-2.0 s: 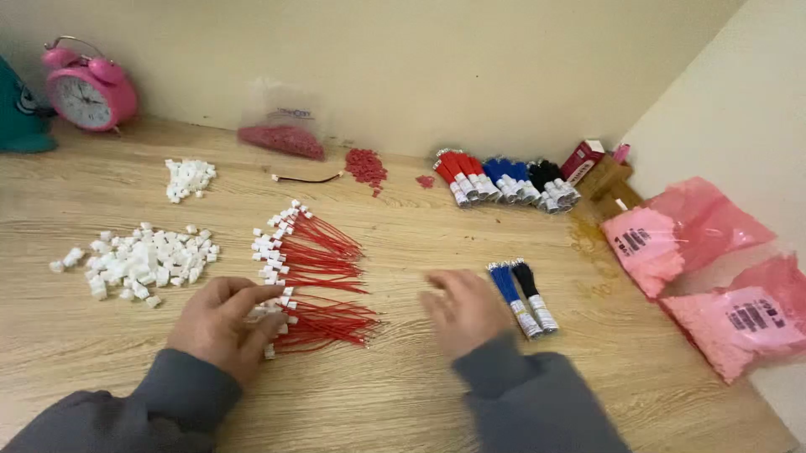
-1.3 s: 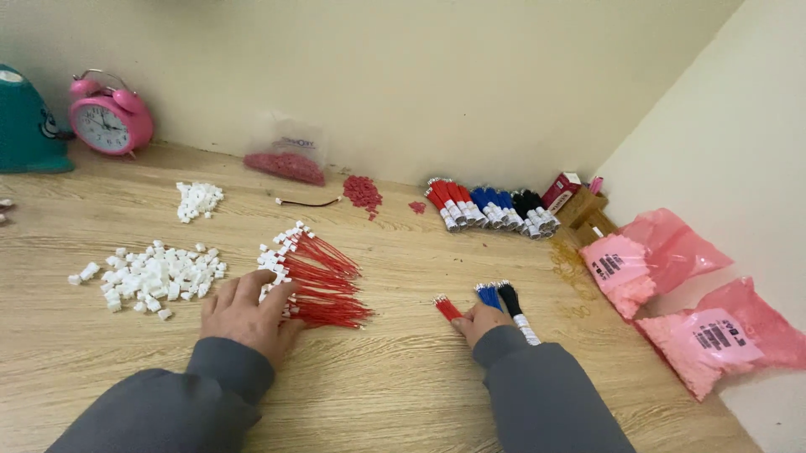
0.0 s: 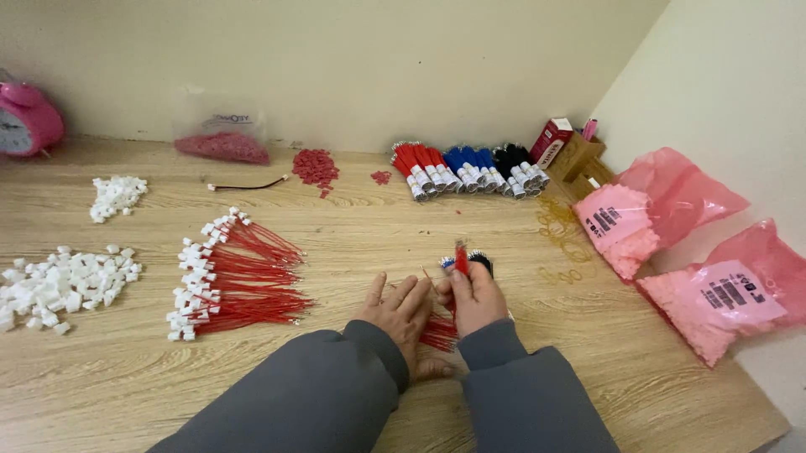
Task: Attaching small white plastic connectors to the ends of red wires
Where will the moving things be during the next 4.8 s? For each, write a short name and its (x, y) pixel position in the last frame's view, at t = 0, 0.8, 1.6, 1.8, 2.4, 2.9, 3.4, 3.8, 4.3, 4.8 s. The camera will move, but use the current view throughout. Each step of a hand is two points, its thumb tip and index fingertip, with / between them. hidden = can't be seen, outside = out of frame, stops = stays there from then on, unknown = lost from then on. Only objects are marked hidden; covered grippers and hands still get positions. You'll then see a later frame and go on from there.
bunch of red wires: (461, 262) (482, 243) (282, 323) (217, 349) (153, 358) (191, 336) (221, 325) (234, 317) (233, 316) (227, 318)
loose red wires: (437, 332) (431, 337) (386, 326) stops
left hand: (451, 374)/(431, 293) (446, 373)/(428, 305) (253, 327)/(287, 257) (100, 319)/(161, 257) outside/(33, 295) (110, 333)/(111, 310) (117, 313)/(109, 328) (190, 326)/(196, 318) (198, 327)/(202, 329) (188, 323)/(196, 312)
right hand: (457, 273)/(447, 272) (473, 257)/(483, 221) (289, 337)/(292, 337) (208, 364)/(212, 354) (141, 373)/(161, 382) (184, 352)/(180, 347) (198, 337)/(203, 332) (208, 328)/(213, 329) (208, 331)/(214, 320) (200, 331)/(200, 330)

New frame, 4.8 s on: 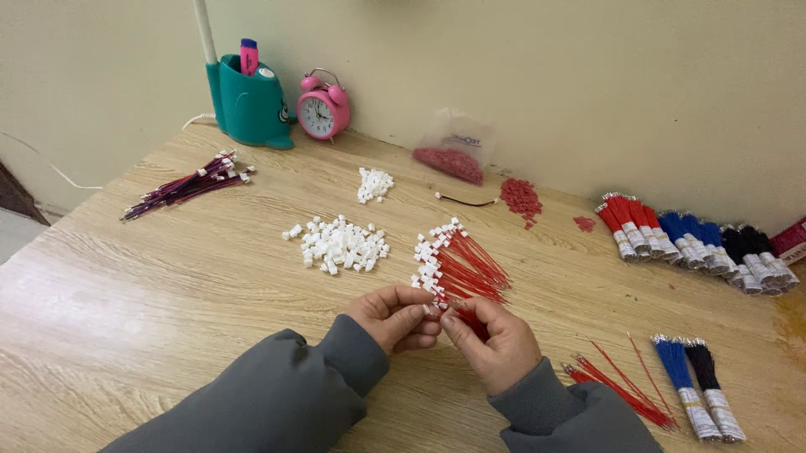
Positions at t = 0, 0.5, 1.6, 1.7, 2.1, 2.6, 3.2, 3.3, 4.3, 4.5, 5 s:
bunch of red wires: (469, 318) (469, 321) (539, 280) (533, 285) (492, 291) (484, 296) (453, 316) (456, 318) (465, 319) stops
small white connector: (428, 310) (430, 313) (422, 316) (417, 322) (413, 333) stops
left hand: (423, 308)/(427, 300) (421, 313)/(431, 302) (414, 310)/(426, 303) (419, 311)/(420, 292) (349, 273)/(347, 269) (361, 299)/(364, 285) (411, 304)/(415, 306) (418, 311)/(424, 310) (423, 308)/(429, 314) (426, 311)/(427, 320) (416, 306)/(418, 309)
right hand: (446, 322)/(443, 320) (446, 321)/(448, 320) (528, 276)/(515, 271) (519, 283)/(512, 272) (483, 297)/(484, 293) (477, 303)/(478, 293) (447, 321)/(445, 323) (441, 324)/(439, 328) (446, 321)/(444, 320) (444, 323)/(443, 316) (445, 321)/(444, 324)

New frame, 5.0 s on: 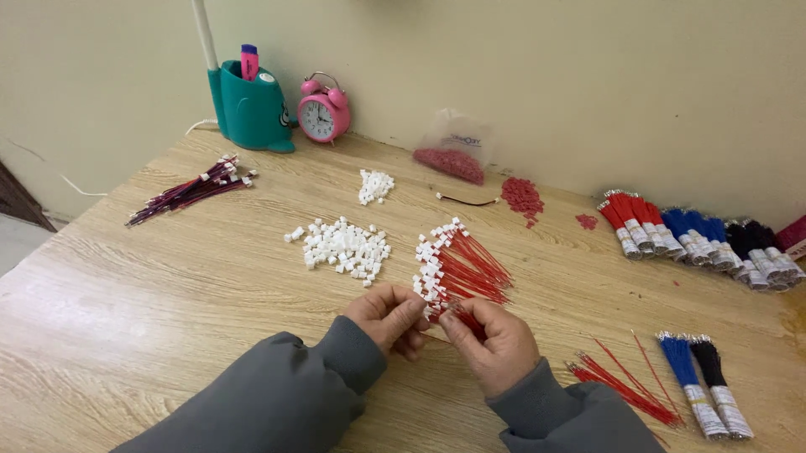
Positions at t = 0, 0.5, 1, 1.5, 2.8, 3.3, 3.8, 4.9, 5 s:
bunch of red wires: (466, 320) (463, 321) (460, 328) (460, 324) (484, 286) (466, 299) (463, 319) (472, 312) (474, 311)
left hand: (416, 305)/(418, 308) (419, 304)/(425, 310) (425, 310)/(427, 318) (425, 309)/(427, 316) (375, 280)/(373, 272) (375, 281)/(374, 279) (430, 313)/(436, 306) stops
right hand: (445, 319)/(444, 322) (442, 323)/(447, 327) (439, 327)/(444, 330) (440, 323)/(444, 327) (481, 298)/(477, 298) (465, 307)/(462, 308) (451, 321)/(454, 326) (450, 317)/(450, 316) (451, 316)/(452, 316)

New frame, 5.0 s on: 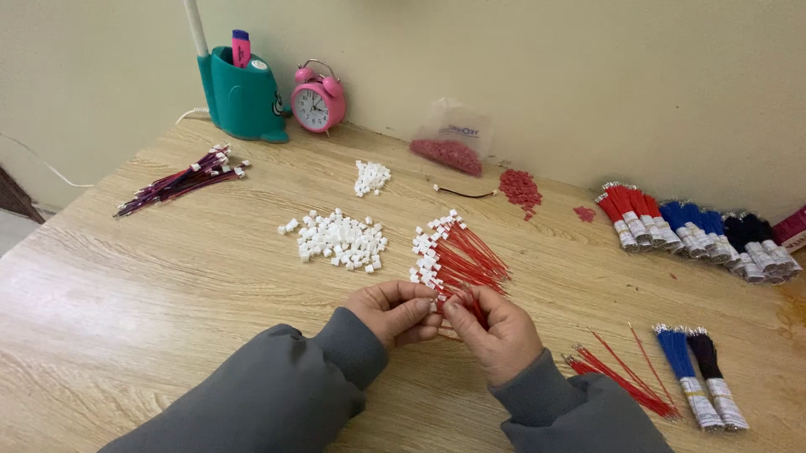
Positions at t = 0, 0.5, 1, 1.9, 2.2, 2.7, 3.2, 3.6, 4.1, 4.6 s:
bunch of red wires: (471, 305) (469, 306) (467, 306) (467, 313) (461, 313) (469, 298) (468, 285) (457, 300) (467, 306) (467, 306)
small white connector: (436, 302) (430, 307) (432, 297) (433, 300) (436, 301) (427, 321) (417, 343) stops
left hand: (426, 304)/(430, 296) (430, 314)/(430, 299) (422, 298)/(423, 290) (422, 302)/(423, 299) (423, 305)/(427, 302) (367, 268)/(367, 255) (376, 267)/(365, 269) (430, 308)/(432, 293) (419, 297)/(429, 294) (419, 298)/(432, 296)
right hand: (448, 310)/(449, 310) (448, 309)/(449, 317) (448, 309)/(454, 322) (446, 317)/(453, 324) (443, 317)/(449, 324) (462, 300)/(469, 323) (467, 293)/(465, 297) (454, 305)/(454, 311) (449, 311)/(450, 313) (447, 313)/(449, 311)

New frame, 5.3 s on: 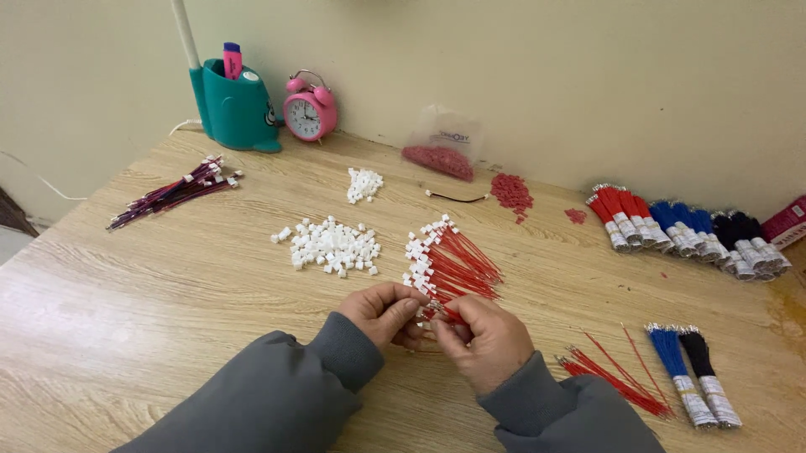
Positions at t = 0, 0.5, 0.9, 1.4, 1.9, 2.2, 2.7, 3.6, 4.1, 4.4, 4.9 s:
bunch of red wires: (455, 320) (450, 320) (450, 300) (460, 290) (447, 308) (454, 310) (467, 309) (461, 315) (452, 321) (454, 302) (459, 294)
left hand: (415, 303)/(422, 302) (422, 308)/(428, 306) (381, 272)/(384, 258) (383, 273)/(376, 268) (427, 311)/(431, 311) (423, 309)/(431, 307) (418, 307)/(431, 291) (417, 318)/(423, 298) (427, 324)/(430, 315) (373, 277)/(383, 264) (362, 278)/(361, 276)
right hand: (437, 324)/(442, 322) (438, 325)/(442, 327) (449, 309)/(443, 302) (456, 300)/(450, 287) (439, 316)/(436, 318) (438, 314)/(442, 318) (446, 315)/(448, 317) (442, 317)/(449, 332) (439, 326)/(442, 332) (448, 307)/(455, 327) (460, 299)/(450, 288)

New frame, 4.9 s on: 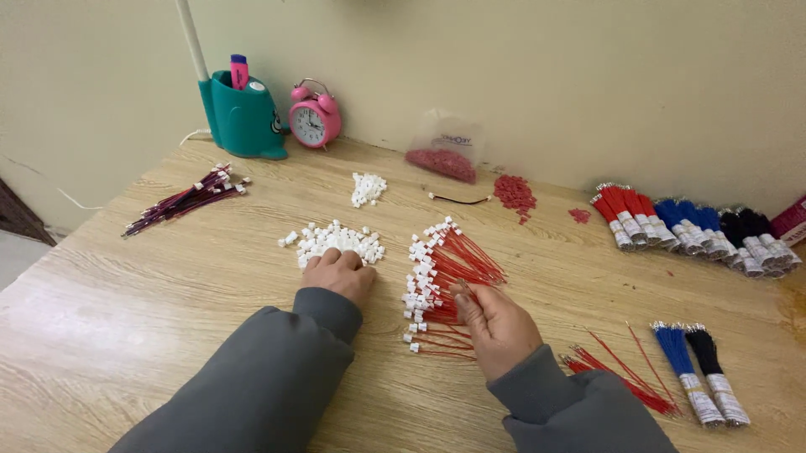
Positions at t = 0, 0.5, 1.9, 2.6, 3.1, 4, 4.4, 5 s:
bunch of red wires: (463, 293) (456, 306) (461, 313) (457, 315) (457, 313) (453, 318) (448, 305) (453, 301)
small white connector: hidden (411, 296) (425, 308) (422, 304) (420, 305) (425, 312) hidden hidden
left hand: (368, 280)/(367, 278) (403, 298)/(409, 291) (413, 311)/(419, 301) (412, 309)/(416, 295) (410, 309)/(416, 296) (419, 314)/(422, 307) (395, 299)/(402, 287) (350, 281)/(341, 282)
right hand: (463, 298)/(454, 288) (443, 311)/(449, 320) (441, 316)/(448, 322) (438, 317)/(442, 322) (440, 316)/(444, 325) (437, 317)/(446, 326) (442, 311)/(444, 320) (450, 307)/(452, 308)

